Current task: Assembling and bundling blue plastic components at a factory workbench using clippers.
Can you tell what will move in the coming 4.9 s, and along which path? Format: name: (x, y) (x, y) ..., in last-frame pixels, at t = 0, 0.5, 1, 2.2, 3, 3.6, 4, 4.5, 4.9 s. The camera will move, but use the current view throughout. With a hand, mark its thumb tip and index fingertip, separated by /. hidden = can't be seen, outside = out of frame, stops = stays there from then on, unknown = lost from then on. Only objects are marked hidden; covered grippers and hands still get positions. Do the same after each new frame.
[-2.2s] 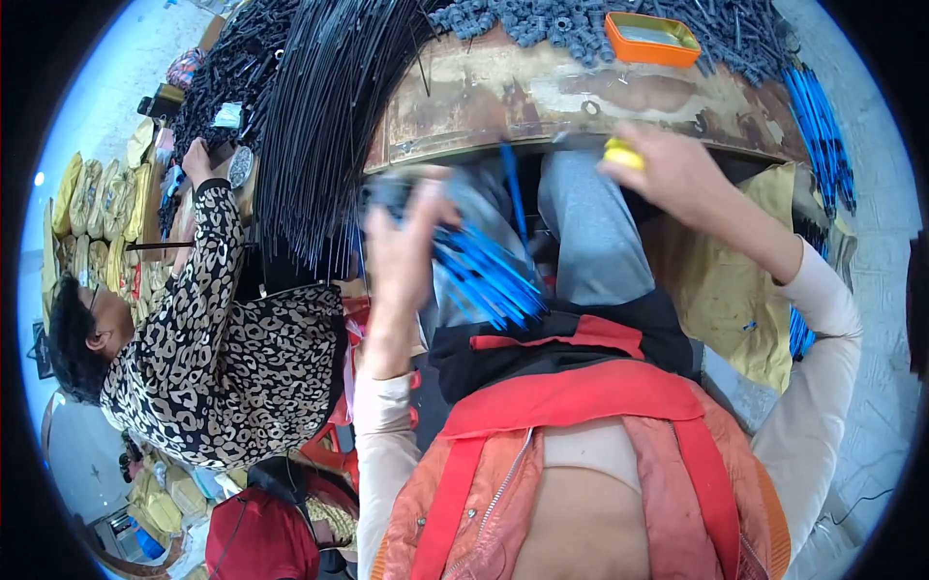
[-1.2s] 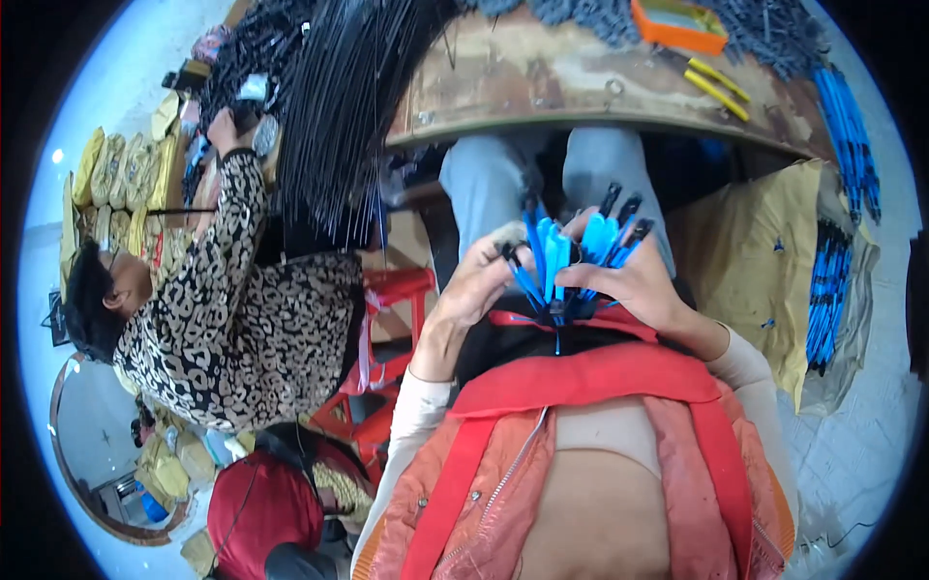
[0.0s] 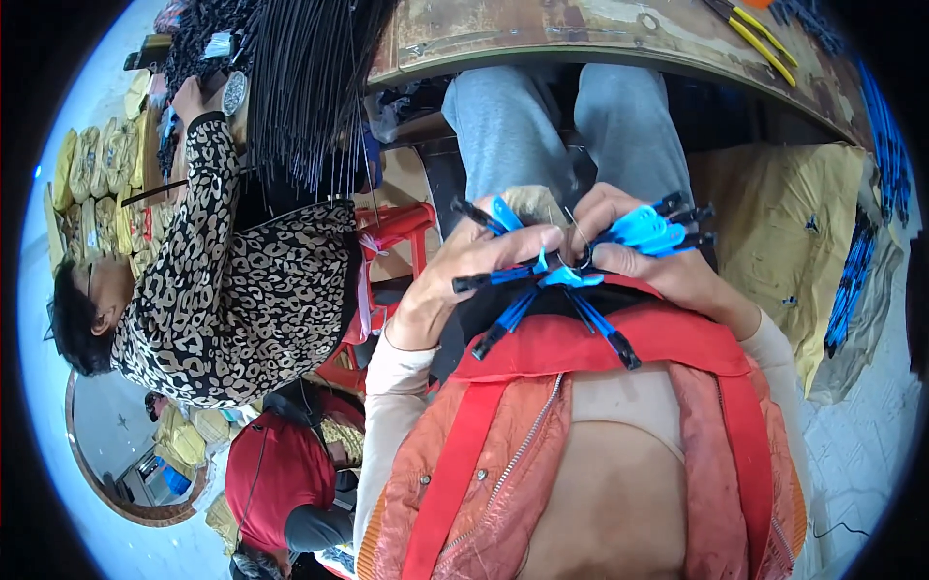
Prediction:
wired bundle of blue ribs: (581, 264) (583, 238) (603, 202) (568, 217) (578, 243) (576, 234) (584, 254) stops
gray notched plastic hub: hidden hidden hidden outside outside (557, 31) (577, 227) (588, 241) (581, 238)
left hand: (559, 232)/(559, 244) (551, 252)/(562, 232) (589, 225)/(584, 205) (533, 241)/(543, 218) (541, 276)/(549, 251) (557, 266)/(559, 238) (564, 272)/(564, 230) (576, 276)/(579, 220) (570, 274)/(560, 238)
right hand: (595, 261)/(585, 257) (610, 231)/(597, 226) (628, 237)/(600, 202) unknown

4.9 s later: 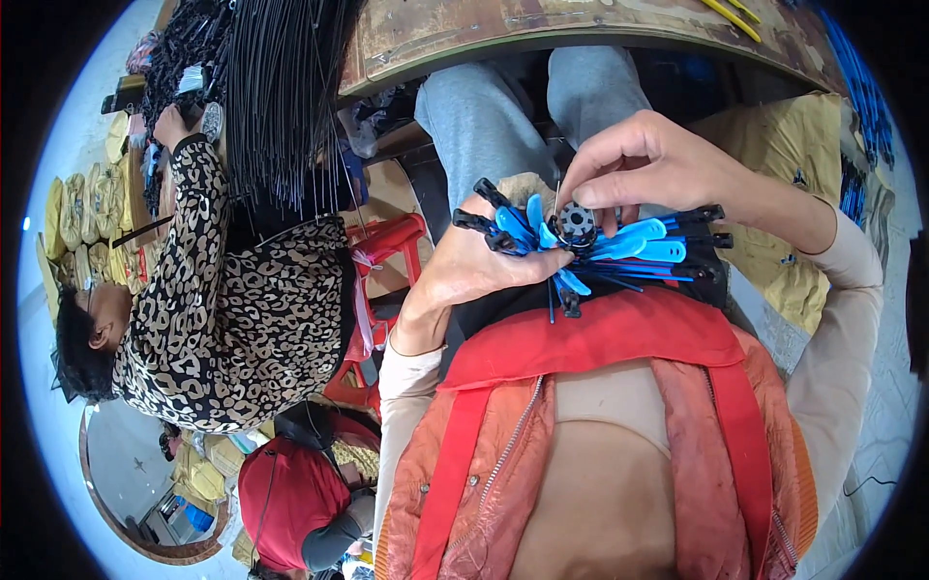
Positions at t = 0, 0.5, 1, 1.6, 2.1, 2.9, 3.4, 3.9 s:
wired bundle of blue ribs: (581, 246) (582, 255) (550, 236) (579, 257) (597, 265) (468, 28) (525, 53) (575, 127)
gray notched plastic hub: (575, 225) (580, 241) (543, 226) (574, 251) (588, 261) (464, 28) (530, 82) (569, 121)
left hand: (568, 262)/(554, 228) (568, 269)/(550, 238) (549, 258)/(536, 220) (533, 321)/(549, 232) (545, 271)/(561, 244) (445, 58)/(435, 37) (443, 57)/(437, 49) (561, 147)/(540, 110)
right hand: (582, 208)/(569, 207) (588, 233)/(575, 220) (605, 181)/(542, 189) (579, 278)/(570, 238) (598, 288)/(589, 244) (476, 34)/outside (534, 41)/(529, 32) (566, 137)/(567, 119)

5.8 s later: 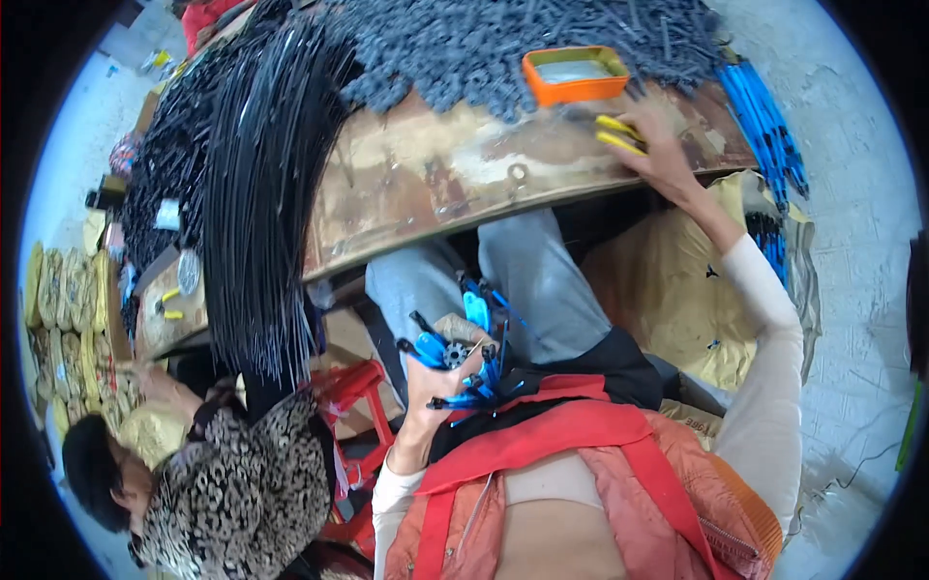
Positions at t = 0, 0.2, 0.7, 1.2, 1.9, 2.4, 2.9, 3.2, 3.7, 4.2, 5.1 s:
yellow-handled clippers: (613, 132) (642, 206) (563, 386) (576, 388) (551, 367) (551, 380) (558, 403) (544, 399) (535, 389) (536, 152) (552, 148)
wired bundle of blue ribs: (464, 348) (457, 370) (467, 434) (466, 429) (456, 426) (461, 430) (454, 459) (432, 453) (460, 409) (422, 316) (826, 146)
gray notched plastic hub: (456, 352) (458, 363) (478, 400) (483, 396) (464, 383) (467, 395) (469, 418) (455, 410) (460, 387) hidden hidden
left hand: (484, 349)/(486, 344) (489, 367)/(490, 338) (521, 414)/(509, 380) (517, 425)/(512, 382) (503, 402)/(499, 366) (508, 418)/(502, 378) (509, 442)/(500, 409) (499, 434)/(481, 408) (493, 407)/(482, 379) (347, 310)/(354, 259) (760, 156)/(757, 157)
right hand: (622, 146)/(624, 121) (619, 233)/(606, 241) (572, 394)/(542, 374) (587, 426)/(564, 388) (575, 399)/(568, 358) (577, 403)/(558, 370) (554, 425)/(555, 406) (536, 428)/(556, 415) (529, 423)/(549, 383) (530, 180)/(535, 130) (802, 173)/(817, 146)

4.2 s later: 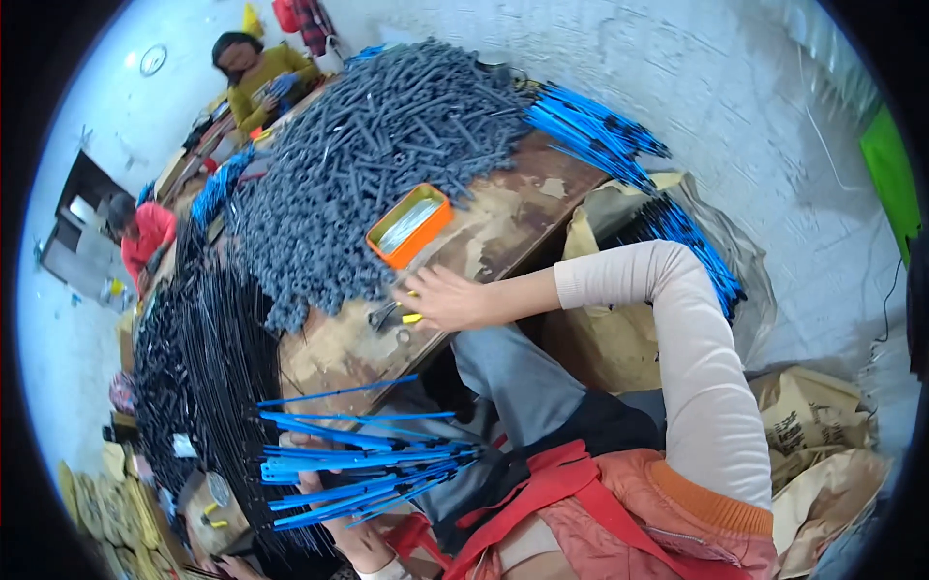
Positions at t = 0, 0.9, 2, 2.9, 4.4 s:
wired bundle of blue ribs: (366, 461) (608, 103) (633, 120) stops
bunch of loose blue ribs: hidden hidden hidden (648, 254) (636, 288)
large brown paper sack: (646, 268) (646, 268) (652, 276) (690, 264) (690, 264)
left hand: (302, 469)/(299, 440) (591, 160)/(593, 161) (659, 333)/(666, 333) (652, 239)/(642, 224) (629, 250)/(623, 237)
right hand: (412, 332)/(394, 294) (637, 136)/(631, 99) (679, 263)/(682, 252) (671, 265)/(659, 261) (652, 298)/(649, 292)

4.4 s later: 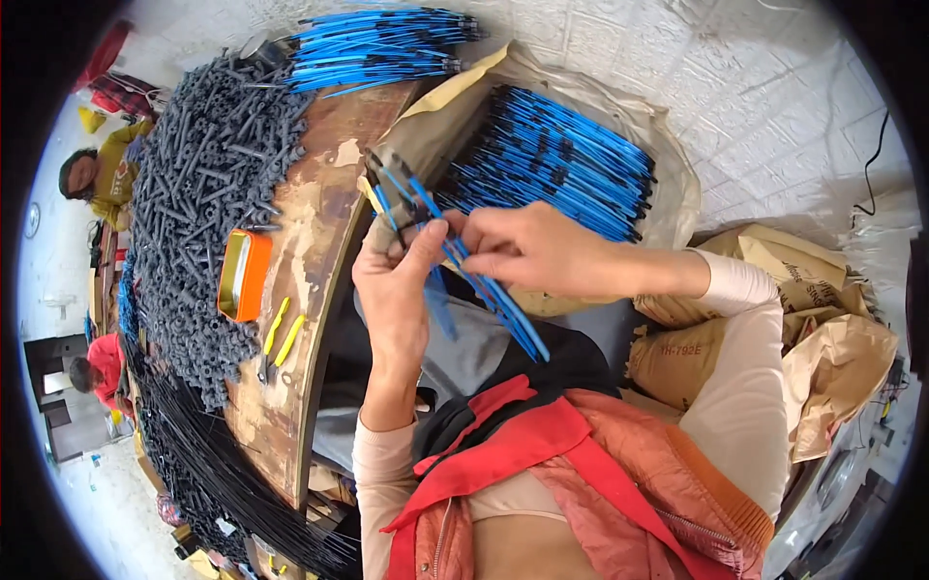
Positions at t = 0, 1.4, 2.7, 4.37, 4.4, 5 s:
bunch of loose blue ribs: (453, 258) (441, 212) (431, 250) (409, 273) (411, 270) (425, 227)
left hand: (420, 218)/(419, 195) (444, 178)/(431, 162) (423, 205)/(425, 196) (399, 238)/(401, 219) (400, 233)/(401, 213) (433, 193)/(424, 176)
right hand: (478, 263)/(480, 249) (511, 197)/(510, 193) (575, 172)/(569, 163) (582, 144)/(580, 137) (583, 136)/(580, 129) (499, 192)/(491, 199)

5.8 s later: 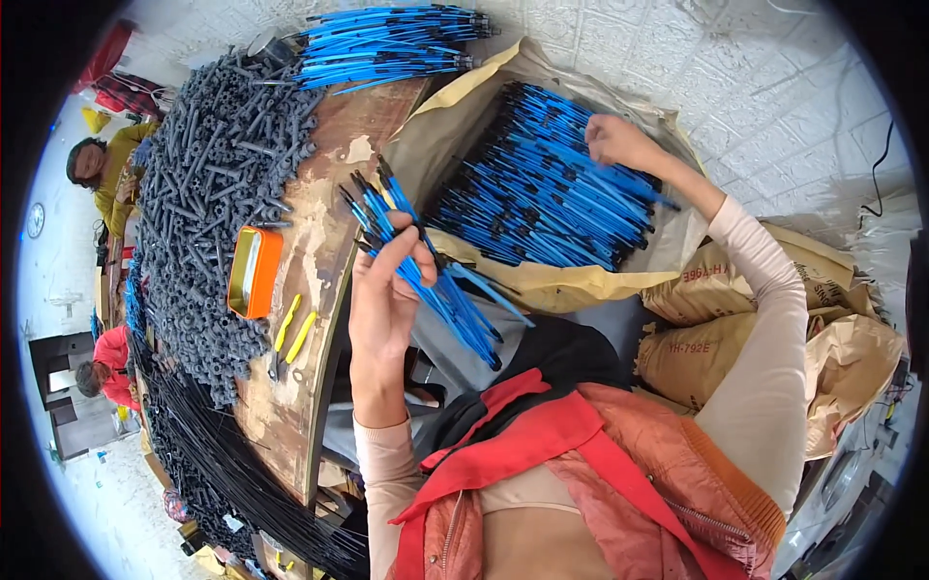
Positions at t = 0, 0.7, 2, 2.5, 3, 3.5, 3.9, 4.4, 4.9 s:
yellow-handled clippers: (290, 335) (290, 335) (290, 335) (290, 335) (290, 335) (290, 335) (290, 335) (293, 335) (262, 366)
bunch of loose blue ribs: (421, 268) (407, 249) (347, 332) (404, 268) (346, 300) (323, 472) (359, 490) (307, 430) (304, 433)
left hand: (406, 237)/(409, 219) (385, 209)/(384, 193) (328, 343)/(317, 292) (400, 244)/(400, 222) (338, 272)/(319, 249) (305, 462)/(288, 450) (337, 492)/(323, 482) (290, 429)/(288, 400) (303, 416)/(296, 400)
right hand: (587, 151)/(588, 146) (568, 140)/(550, 120) (553, 158)/(555, 151) (580, 150)/(580, 141) (412, 187)/(408, 184) (329, 436)/(313, 428) (367, 473)/(365, 466) (319, 317)/(287, 315) (276, 414)/(258, 412)

